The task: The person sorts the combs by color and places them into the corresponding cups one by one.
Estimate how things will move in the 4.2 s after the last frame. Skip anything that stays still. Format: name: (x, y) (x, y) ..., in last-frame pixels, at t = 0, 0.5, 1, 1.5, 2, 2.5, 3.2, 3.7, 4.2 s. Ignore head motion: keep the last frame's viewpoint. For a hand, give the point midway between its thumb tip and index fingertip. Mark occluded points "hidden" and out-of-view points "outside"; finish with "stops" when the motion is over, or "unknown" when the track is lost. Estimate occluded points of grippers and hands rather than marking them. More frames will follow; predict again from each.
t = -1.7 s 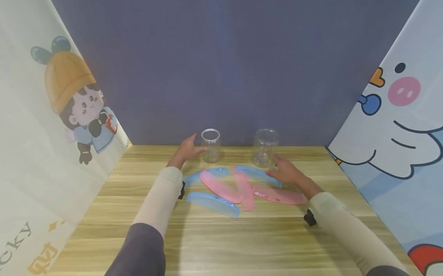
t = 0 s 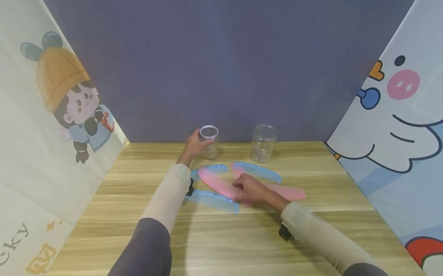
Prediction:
pink comb: (217, 184) (218, 183) (218, 182) (219, 182) (220, 182) (221, 180) (223, 176) (229, 161) (234, 146)
right hand: (234, 195) (235, 194) (235, 189) (239, 184) (241, 183) (242, 179) (244, 173) (251, 159) (257, 144)

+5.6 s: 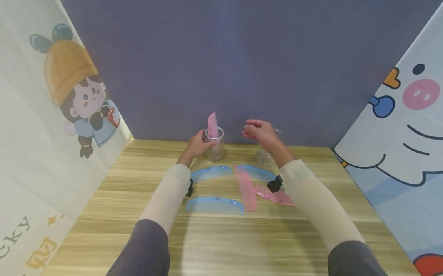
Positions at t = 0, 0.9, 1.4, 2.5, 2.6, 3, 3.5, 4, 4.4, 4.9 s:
right hand: (248, 124) (263, 145) (273, 157) (290, 183) (292, 184) (299, 195) (301, 202) (301, 203) (302, 198) (306, 192)

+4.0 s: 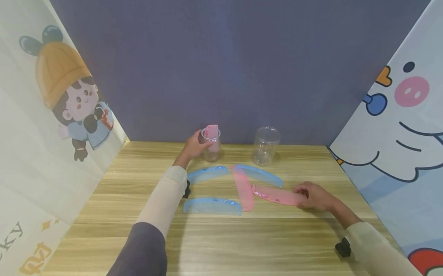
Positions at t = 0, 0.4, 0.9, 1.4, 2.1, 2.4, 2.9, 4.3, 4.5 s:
pink comb: (280, 197) (280, 193) (280, 190) (280, 188) (277, 176) (275, 166) (267, 152) (236, 125) (233, 124)
right hand: (298, 201) (299, 196) (302, 190) (304, 187) (302, 174) (299, 165) (289, 151) (261, 121) (256, 117)

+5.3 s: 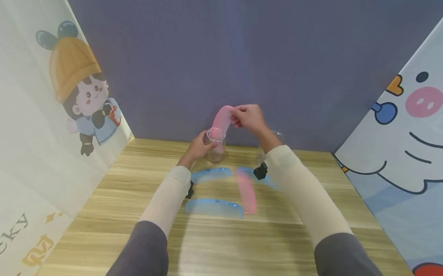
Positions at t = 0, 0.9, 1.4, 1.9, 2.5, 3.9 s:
pink comb: (221, 125) (215, 139) stops
right hand: (231, 111) (238, 142) (247, 160) (255, 181) (257, 205) (267, 207)

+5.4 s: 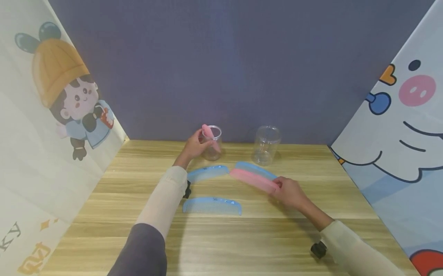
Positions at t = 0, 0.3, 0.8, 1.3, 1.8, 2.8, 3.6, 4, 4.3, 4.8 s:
pink comb: (254, 180) (255, 177) (256, 174) (257, 164) (256, 146) (236, 127) (230, 122) (227, 118) (213, 131) (213, 131)
right hand: (274, 190) (277, 183) (277, 178) (278, 168) (276, 150) (256, 128) (247, 118) (234, 109) (224, 114) (241, 121)

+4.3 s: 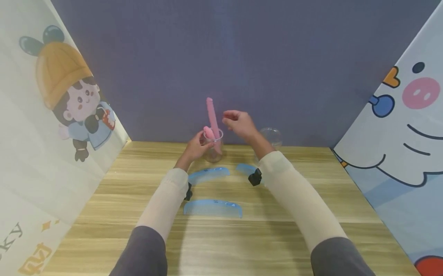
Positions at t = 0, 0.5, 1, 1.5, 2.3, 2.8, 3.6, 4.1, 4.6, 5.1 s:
left hand: (211, 136) (211, 137) (210, 140) (201, 156) (192, 181) (190, 184) (190, 176) (191, 171) (192, 166) (193, 163)
right hand: (225, 116) (243, 123) (259, 126) (276, 128) (278, 137) stops

